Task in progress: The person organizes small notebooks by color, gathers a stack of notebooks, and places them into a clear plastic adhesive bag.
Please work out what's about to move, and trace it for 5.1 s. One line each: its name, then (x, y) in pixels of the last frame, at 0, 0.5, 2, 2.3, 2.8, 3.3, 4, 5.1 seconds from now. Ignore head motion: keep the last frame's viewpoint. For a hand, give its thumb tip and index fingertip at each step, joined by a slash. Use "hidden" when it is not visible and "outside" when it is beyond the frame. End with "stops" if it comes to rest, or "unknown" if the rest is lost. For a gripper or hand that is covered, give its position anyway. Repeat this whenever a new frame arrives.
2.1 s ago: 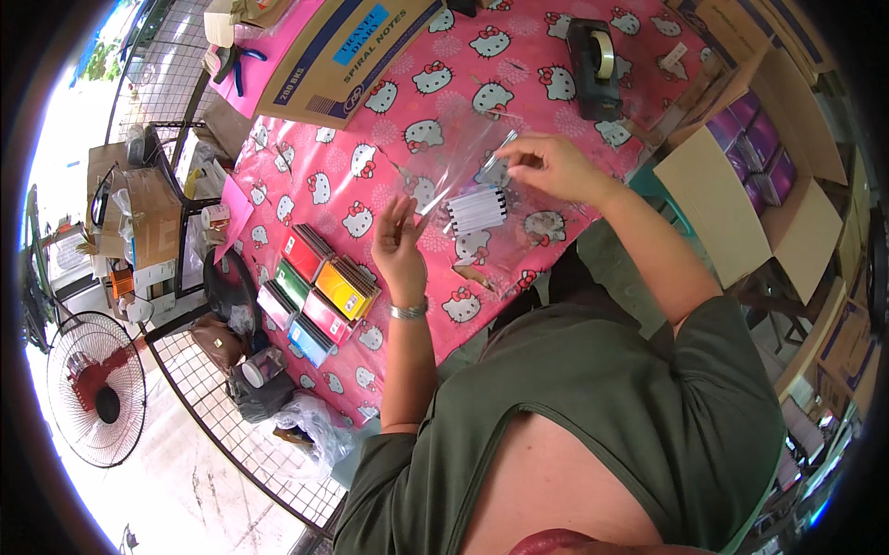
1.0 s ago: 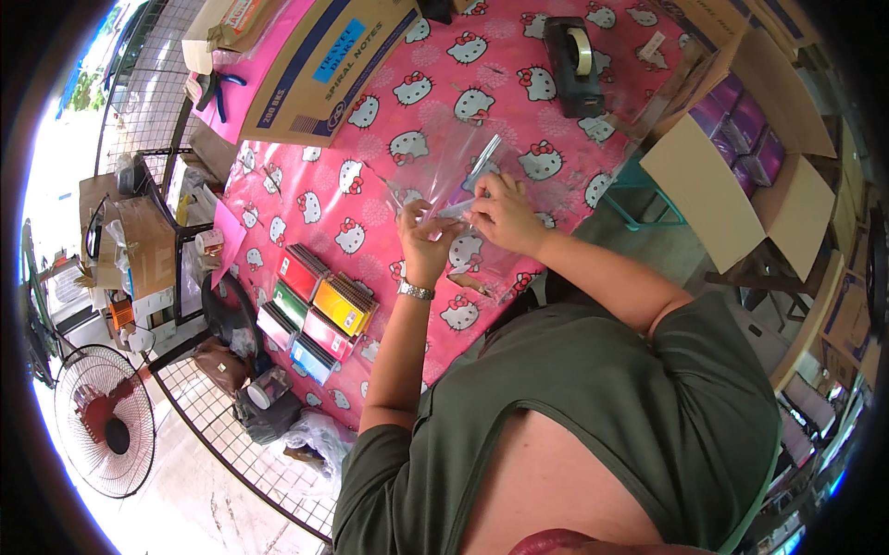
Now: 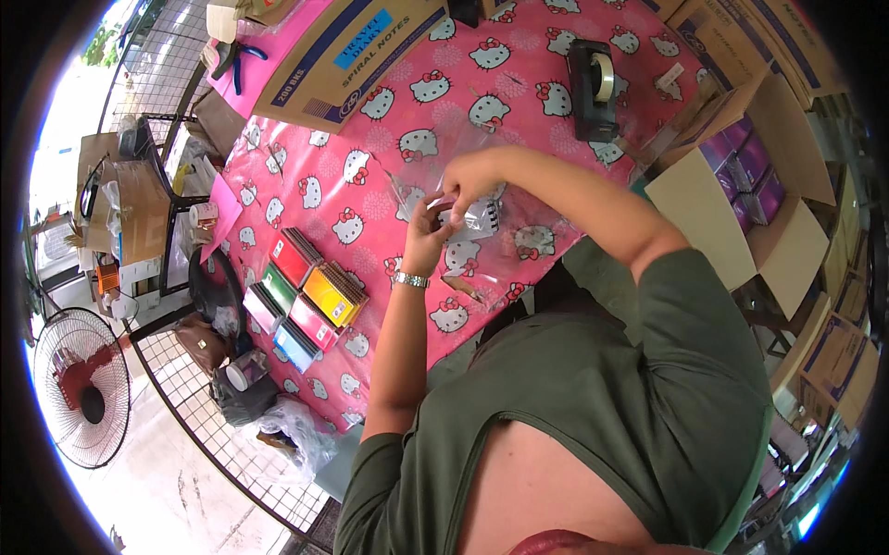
stack of assorted small spiral notebooks: hidden hidden hidden hidden (268, 321) (257, 319) (345, 349) (354, 376)
left hand: (458, 222)/(447, 195) (441, 210)/(438, 191) (266, 318)/(263, 320) (283, 313)/(275, 315) (253, 320)/(262, 310) (259, 323)/(258, 313) (333, 355)/(329, 344) (347, 395)/(340, 380)
right hand: (459, 217)/(473, 197) (490, 234)/(477, 186) (286, 268)/(286, 261) (289, 278)/(294, 263) (242, 311)/(233, 305) (260, 316)/(255, 292) (325, 284)/(310, 265) (312, 334)/(311, 332)

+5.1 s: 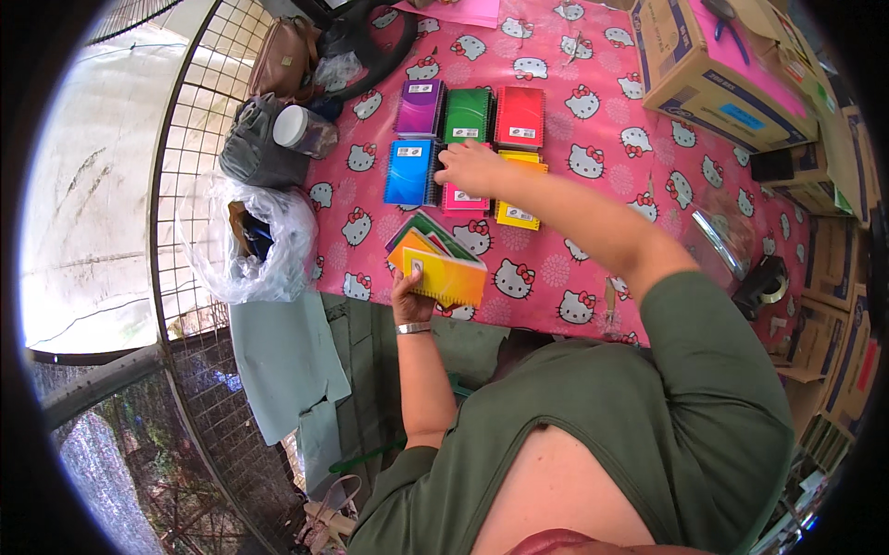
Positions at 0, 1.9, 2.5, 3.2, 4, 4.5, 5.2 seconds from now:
stack of assorted small spiral notebooks: (439, 264) (685, 282) (659, 278) (691, 283) (679, 240) (694, 248) (695, 247)
clear plastic wrapper: hidden (730, 258) (730, 258) (730, 258) (699, 257) (702, 263) (713, 264)
left hand: (415, 274)/(414, 250) (673, 298)/(687, 257) (653, 293)/(669, 255) (653, 272)/(674, 255) (640, 299)/(648, 286) (644, 291)/(644, 288) (672, 237)/(676, 226)
right hand: (450, 187)/(445, 182) (675, 300)/(720, 266) (660, 297)/(688, 272) (685, 301)/(709, 284) (703, 242)/(688, 261) (717, 251)/(700, 267) (711, 264)/(713, 268)

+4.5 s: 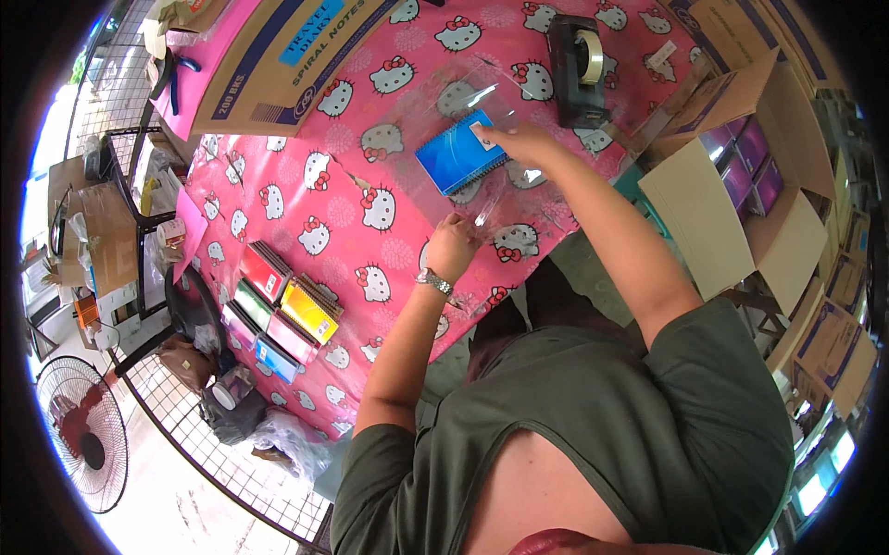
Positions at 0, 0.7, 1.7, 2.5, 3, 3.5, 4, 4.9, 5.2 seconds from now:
clear plastic wrapper: (469, 166) (472, 159) (463, 152) (477, 137) (472, 141) (476, 151) (472, 151) (455, 153) (452, 157)
left hand: (474, 237)/(472, 235) (420, 188)/(411, 177) (492, 193)/(480, 160) (457, 167)/(446, 141) (451, 170)/(448, 150) (449, 168)/(447, 151) (447, 167)/(448, 160) (460, 184)/(453, 164) (464, 183)/(457, 162)
right hand: (474, 130)/(498, 147) (498, 136)/(509, 131) (440, 106)/(440, 106) (512, 112)/(508, 103) (522, 127)/(521, 112) (490, 188)/(489, 167) (449, 220)/(445, 172) (522, 150)/(521, 153) (476, 167)/(483, 153)

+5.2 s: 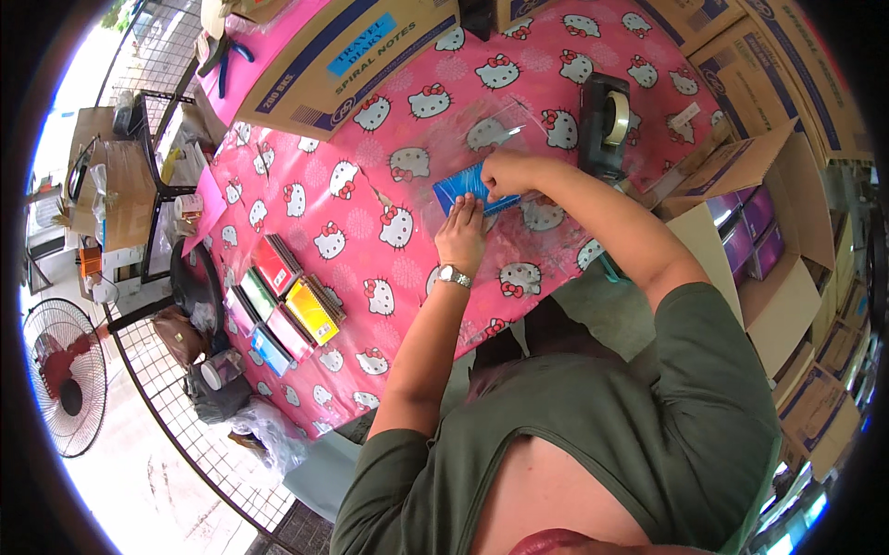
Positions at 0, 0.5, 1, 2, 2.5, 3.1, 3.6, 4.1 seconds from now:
stack of assorted small spiral notebooks: (474, 191) (467, 202) (448, 217) (436, 212) (450, 213) (446, 217) (433, 227) (460, 241)
clear plastic wrapper: (474, 191) (467, 202) (448, 214) (436, 212) (450, 213) (446, 217) (433, 227) (457, 233)
left hand: (481, 216)/(477, 197) (496, 231)/(490, 204) (413, 220)/(431, 193) (427, 232)/(427, 220) (424, 221)/(420, 204) (427, 217)/(428, 199) (447, 268)/(454, 264) (444, 262)/(430, 222)
right hand: (494, 204)/(502, 191) (476, 180)/(481, 169) (474, 214)/(454, 194) (450, 235)/(458, 222) (609, 160)/(609, 165) (429, 205)/(443, 183) (429, 252)/(391, 206) (487, 251)/(478, 203)

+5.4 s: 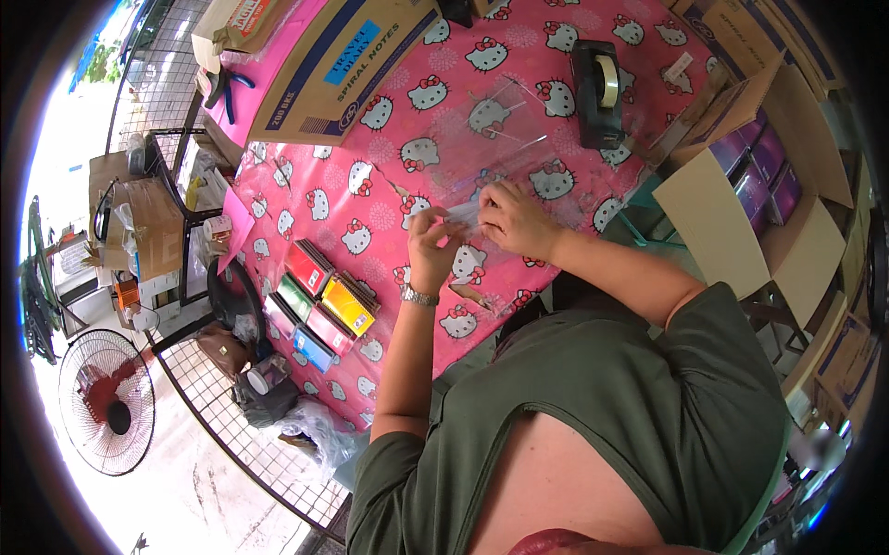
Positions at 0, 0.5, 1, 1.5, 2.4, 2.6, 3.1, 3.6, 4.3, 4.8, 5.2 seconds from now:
stack of assorted small spiral notebooks: (464, 218) (475, 214) (479, 215) (482, 204) hidden hidden hidden hidden hidden hidden hidden
clear plastic wrapper: (464, 215) (475, 214) (479, 215) (482, 204) hidden hidden hidden hidden hidden hidden hidden
bunch of green and purple spiral notebooks: hidden hidden hidden hidden hidden (296, 294) (301, 295) (305, 290) (274, 325) (278, 319) (316, 343)
left hand: (462, 239)/(461, 225) (465, 221)/(458, 201) (457, 213)/(460, 204) (458, 212)/(472, 198) (323, 300)/(323, 288) (289, 334)/(288, 327) (290, 315)/(285, 313) (299, 318)/(290, 315) (261, 334)/(270, 315) (285, 329)/(280, 319) (307, 353)/(307, 338)
right hand: (486, 231)/(488, 222) (616, 125)/(615, 127) (482, 190)/(489, 184) (505, 223)/(491, 189) (748, 189)/(753, 198) (657, 158)/(658, 146) (295, 286)/(299, 272) (304, 285)/(309, 273) (264, 331)/(258, 326) (277, 322)/(283, 306) (310, 255)/(300, 233)

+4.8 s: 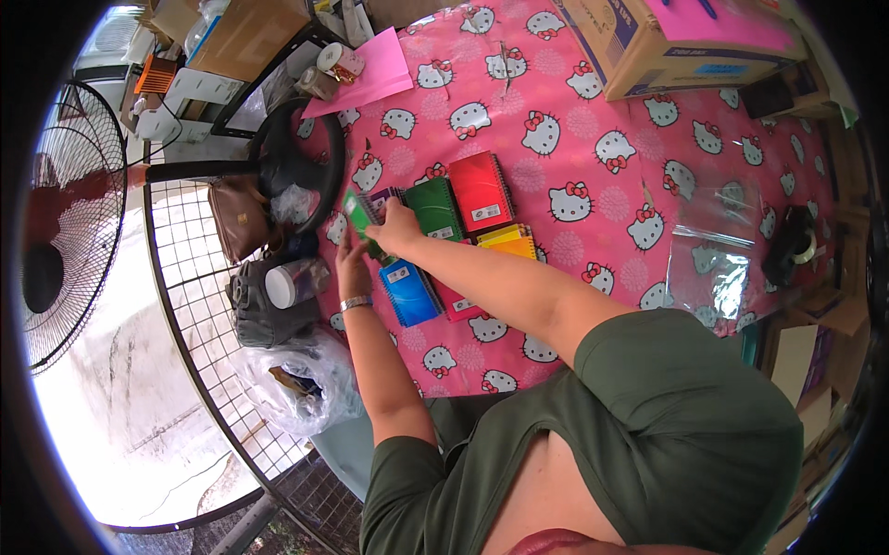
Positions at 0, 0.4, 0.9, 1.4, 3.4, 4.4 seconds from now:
bunch of green and purple spiral notebooks: (364, 222) (418, 284) (472, 333) (496, 340) (497, 336) (478, 367)
red spiral notebooks: (481, 193) (478, 188) (493, 204) (493, 184) (497, 335) hidden
yellow spiral notebooks: (508, 244) (508, 244) (508, 244) (508, 244) (519, 277) (491, 378)
pink spiral notebooks: (458, 301) (458, 301) (458, 301) (458, 301) (458, 301) (462, 368)
left hand: (367, 240)/(360, 222) (400, 291)/(407, 272) (460, 337)/(458, 322) (484, 346)/(481, 330) (490, 351)/(491, 333) (445, 379)/(456, 352)
right hand: (373, 227)/(389, 210) (483, 176)/(487, 143) (476, 172)/(448, 174) (492, 167)/(488, 131) (518, 268)/(528, 236) (438, 329)/(433, 288)

